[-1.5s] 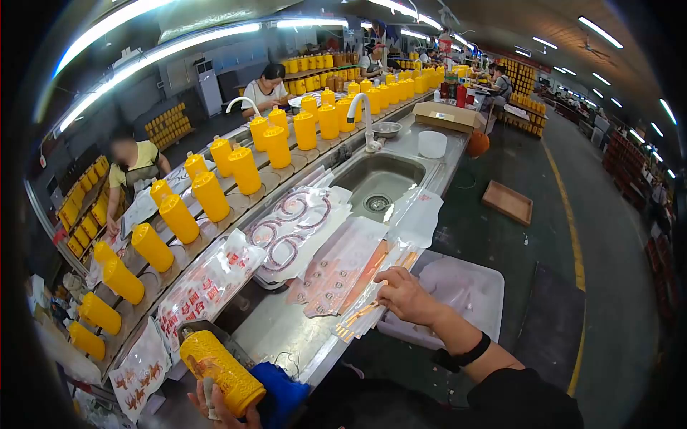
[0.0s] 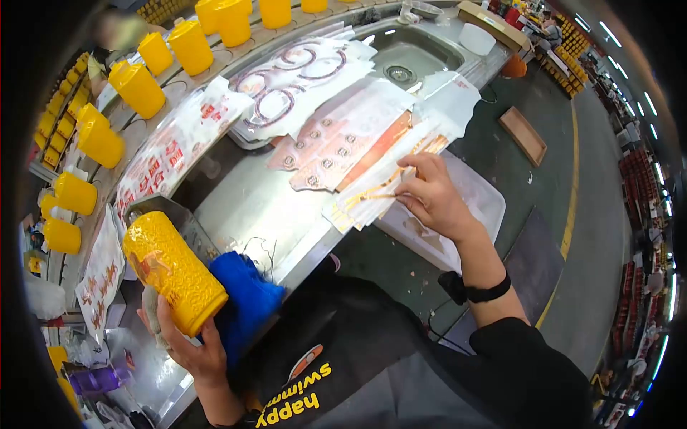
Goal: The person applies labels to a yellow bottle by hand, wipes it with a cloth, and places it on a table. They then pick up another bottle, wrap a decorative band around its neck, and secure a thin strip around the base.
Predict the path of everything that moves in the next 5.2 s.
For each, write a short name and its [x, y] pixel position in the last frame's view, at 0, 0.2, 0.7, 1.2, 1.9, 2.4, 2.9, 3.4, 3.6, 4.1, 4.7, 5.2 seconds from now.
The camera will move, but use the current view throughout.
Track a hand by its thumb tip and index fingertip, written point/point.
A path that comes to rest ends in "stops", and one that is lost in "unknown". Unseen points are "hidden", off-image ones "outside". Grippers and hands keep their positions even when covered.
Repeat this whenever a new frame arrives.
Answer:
yellow embossed bottle: [174, 270] [172, 271] [161, 279] [150, 288] [141, 287] [159, 281] [162, 277] [160, 279] [160, 280] [160, 277] stops
thin gold decal strip: [389, 190] [379, 190] [348, 202] [198, 293] [194, 317] [207, 312] [211, 308] [212, 308] [211, 308] [214, 306] stops
left hand: [202, 315]/[159, 298] [210, 314]/[162, 295] [208, 324]/[150, 308] [186, 340]/[146, 305] [188, 331]/[181, 327] [187, 336]/[182, 337] [195, 325]/[164, 312] [192, 325]/[162, 311] [191, 325]/[161, 311] [212, 339]/[208, 342] [217, 336]/[216, 337] [218, 335]/[219, 334]
right hand: [402, 200]/[403, 192] [399, 201]/[401, 192] [368, 202]/[369, 198] [215, 291]/[204, 290] [199, 327]/[185, 313] [214, 308]/[221, 300] [224, 300]/[231, 293] [226, 297]/[234, 291] [227, 296]/[234, 290] [228, 292]/[238, 289] [234, 292]/[242, 286] [237, 284]/[244, 277]

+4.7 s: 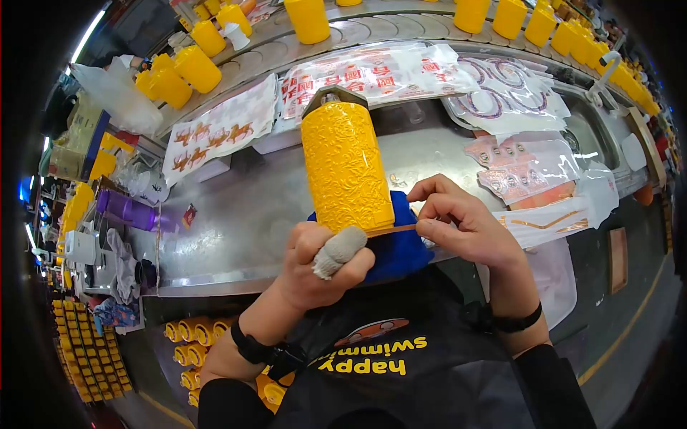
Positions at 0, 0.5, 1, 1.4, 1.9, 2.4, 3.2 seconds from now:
left hand: [353, 258]/[365, 259] [356, 258]/[369, 258] [355, 255]/[364, 258] [354, 256]/[364, 256] [366, 257]/[379, 256] [365, 229]/[370, 203] [356, 253]/[365, 257]
right hand: [421, 231]/[425, 230] [426, 226]/[430, 224] [430, 225]/[436, 225] [427, 224]/[432, 223] [437, 230]/[439, 224] [448, 222]/[446, 192] [422, 243]/[428, 233]

